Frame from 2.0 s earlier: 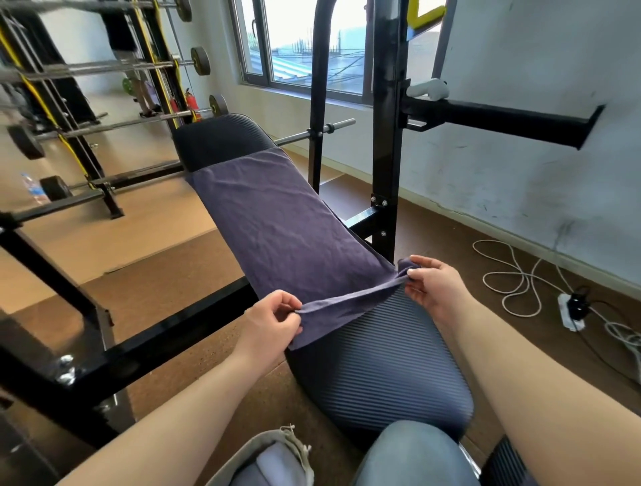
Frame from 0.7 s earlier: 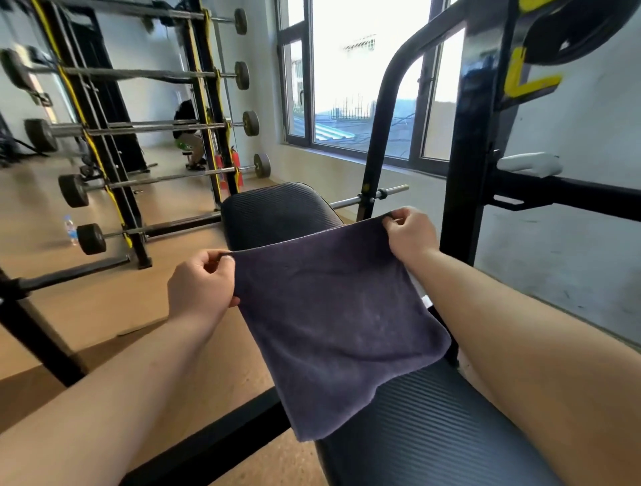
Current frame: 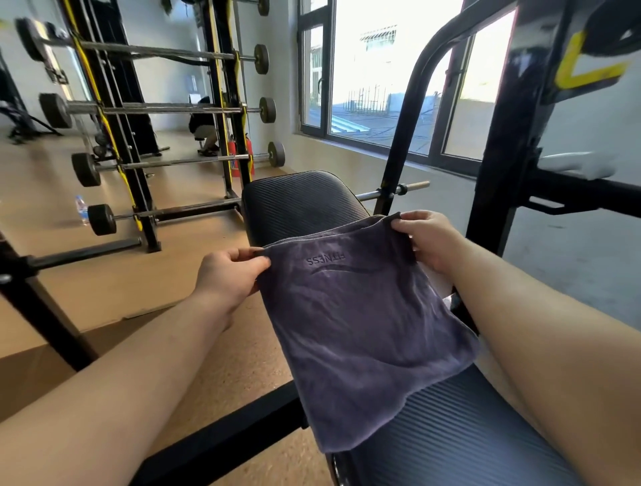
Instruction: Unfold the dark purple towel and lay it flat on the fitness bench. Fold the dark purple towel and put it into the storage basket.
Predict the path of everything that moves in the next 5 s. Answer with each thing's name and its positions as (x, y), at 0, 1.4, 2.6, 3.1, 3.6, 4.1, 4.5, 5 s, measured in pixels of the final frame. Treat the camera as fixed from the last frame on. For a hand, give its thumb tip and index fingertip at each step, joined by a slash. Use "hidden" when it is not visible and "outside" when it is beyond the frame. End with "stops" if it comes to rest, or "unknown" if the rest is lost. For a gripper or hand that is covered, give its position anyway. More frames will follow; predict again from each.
dark purple towel: (356, 326) outside outside outside outside outside outside outside
left hand: (265, 258)/(265, 252) (114, 368)/(121, 347) outside outside outside outside outside outside
right hand: (389, 227)/(391, 222) outside outside outside outside outside outside outside

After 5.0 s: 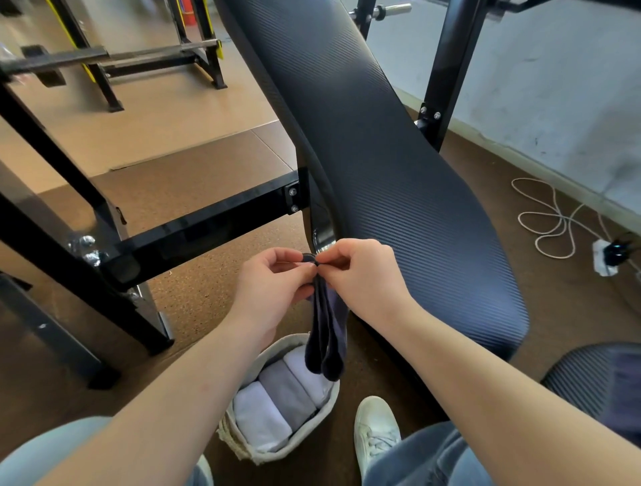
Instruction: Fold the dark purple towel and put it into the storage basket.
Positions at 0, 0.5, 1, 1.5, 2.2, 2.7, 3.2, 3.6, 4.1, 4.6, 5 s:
dark purple towel: (327, 326) (309, 332) (332, 307) (328, 324) (329, 310) (290, 292) (314, 310) (319, 273) (308, 283) (306, 285) (306, 270)
left hand: (312, 269)/(303, 257) (303, 259)/(304, 248) (282, 269)/(284, 251) (308, 296)/(307, 272) (294, 297)/(302, 287) (266, 267)/(284, 256) (281, 264)/(286, 256) (281, 263)/(268, 249) (289, 283)/(288, 235) (272, 260)/(275, 247) (268, 234)/(268, 230)
right hand: (321, 264)/(315, 255) (308, 274)/(306, 263) (324, 271)/(325, 264) (329, 269)/(328, 265) (335, 266)/(333, 258) (342, 264)/(333, 259) (352, 259)/(351, 253) (364, 245)/(372, 237) (347, 278)/(335, 236) (346, 256)/(344, 250) (350, 237)/(348, 228)

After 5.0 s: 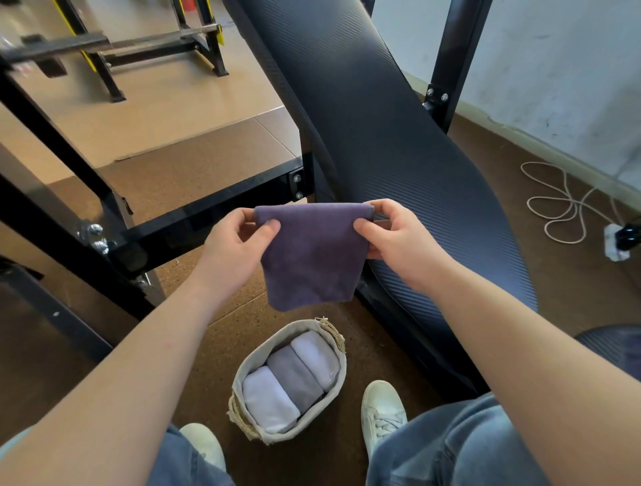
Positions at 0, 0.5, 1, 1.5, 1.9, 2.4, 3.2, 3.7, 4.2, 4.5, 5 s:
dark purple towel: (312, 253) (304, 264) (320, 259) (320, 262) (320, 261) (318, 260) (310, 247) (312, 250) (310, 241) (311, 262) (320, 298)
left hand: (273, 217)/(273, 213) (252, 216)/(263, 207) (265, 235)/(269, 227) (271, 234)/(280, 224) (280, 261)/(283, 221) (272, 227)/(277, 205) (284, 236)/(277, 201) (288, 271)/(274, 216) (274, 231)/(269, 212) (291, 267)/(285, 229) (285, 293)/(294, 266)
right hand: (356, 220)/(355, 211) (345, 227)/(334, 225) (355, 235)/(346, 213) (352, 247)/(334, 226) (356, 245)/(333, 219) (358, 220)/(350, 198) (340, 247)/(337, 209) (341, 261)/(328, 222) (345, 229)/(340, 203) (330, 269)/(324, 236) (328, 263)/(331, 279)

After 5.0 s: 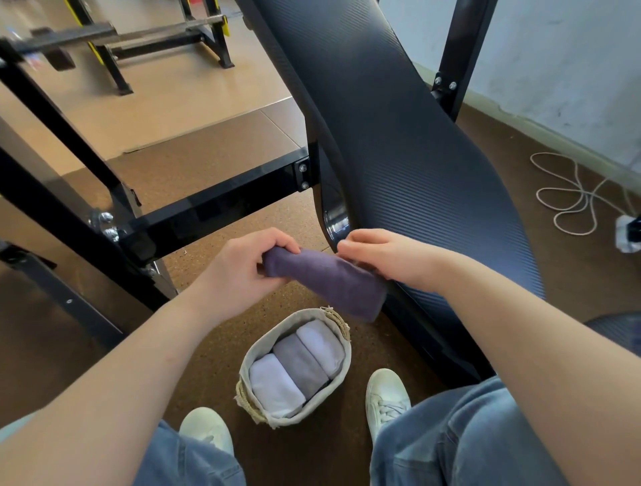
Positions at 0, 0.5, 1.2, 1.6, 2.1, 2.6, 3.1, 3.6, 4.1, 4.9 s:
dark purple towel: (325, 281) (317, 275) (295, 289) (283, 331) (286, 363) (280, 372) (285, 376) (299, 369) stops
left hand: (291, 277)/(300, 250) (281, 262)/(285, 232) (294, 284)/(267, 235) (281, 335)/(249, 291) (266, 367)/(257, 345) (284, 381)/(270, 352) (289, 389)/(274, 354) (287, 369)/(267, 337) (300, 342)/(281, 298) (616, 301)/(614, 257)
right hand: (333, 247)/(337, 263) (324, 275)/(310, 241) (292, 295)/(285, 237) (286, 327)/(271, 295) (293, 358)/(275, 337) (285, 369)/(272, 346) (301, 388)/(279, 347) (303, 362)/(291, 328) (313, 328)/(300, 280) (631, 297)/(617, 253)

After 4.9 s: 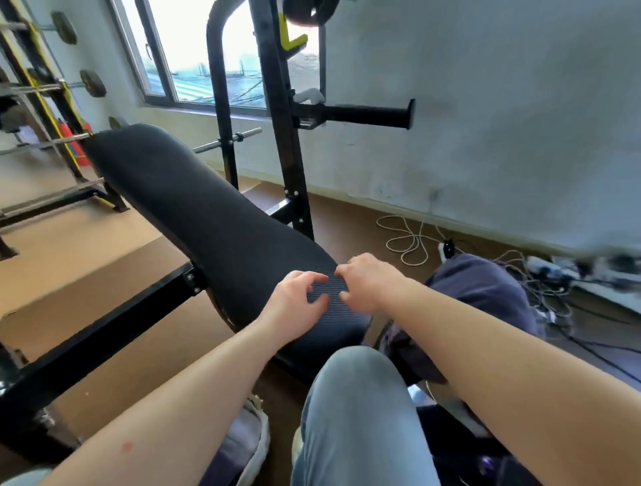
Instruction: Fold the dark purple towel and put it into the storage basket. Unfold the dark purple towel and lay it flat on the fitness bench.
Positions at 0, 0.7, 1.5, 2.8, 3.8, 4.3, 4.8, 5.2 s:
dark purple towel: (481, 296) (457, 327) (358, 298) (224, 204) (207, 125) (211, 138) (181, 142) (182, 99)
left hand: (326, 294)/(325, 274) (373, 312)/(370, 290) (250, 213)/(253, 215) (146, 193)/(148, 202) (14, 25)/(11, 8) (63, 82)/(58, 64) (51, 103)/(54, 93) (3, 21)/outside
right hand: (340, 291)/(338, 271) (369, 280)/(373, 284) (267, 215)/(252, 203) (234, 82)/(220, 73) outside (235, 49)/outside (230, 89)/(237, 26) (237, 17)/outside

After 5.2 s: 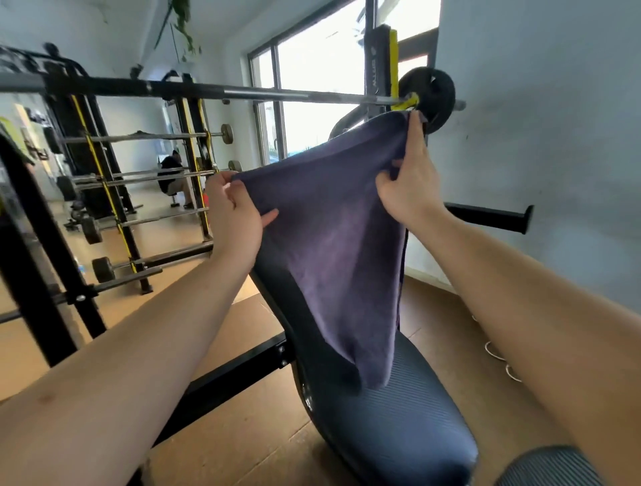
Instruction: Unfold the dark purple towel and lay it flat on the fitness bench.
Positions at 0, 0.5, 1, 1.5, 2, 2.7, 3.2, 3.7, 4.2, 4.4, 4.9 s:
dark purple towel: (340, 240) (354, 233) (334, 265) (314, 289) (309, 304) (314, 301) (317, 300) (323, 305) (325, 311) stops
left hand: (235, 183)/(234, 173) (243, 145)/(246, 136) (256, 213)/(256, 206) (241, 244)/(242, 240) (234, 253)/(231, 251) (257, 263)/(248, 255) (330, 328)/(333, 323) (343, 379)/(346, 378) (342, 398)/(347, 391) (359, 420)/(356, 405) (361, 397)/(358, 386)
right hand: (388, 171)/(417, 108) (425, 151)/(468, 77) (375, 209)/(390, 166) (330, 236)/(342, 205) (305, 248)/(317, 227) (319, 262)/(328, 254) (379, 313)/(380, 304) (400, 347)/(398, 350) (419, 352)/(416, 341) (420, 365)/(417, 353) (430, 357)/(424, 352)

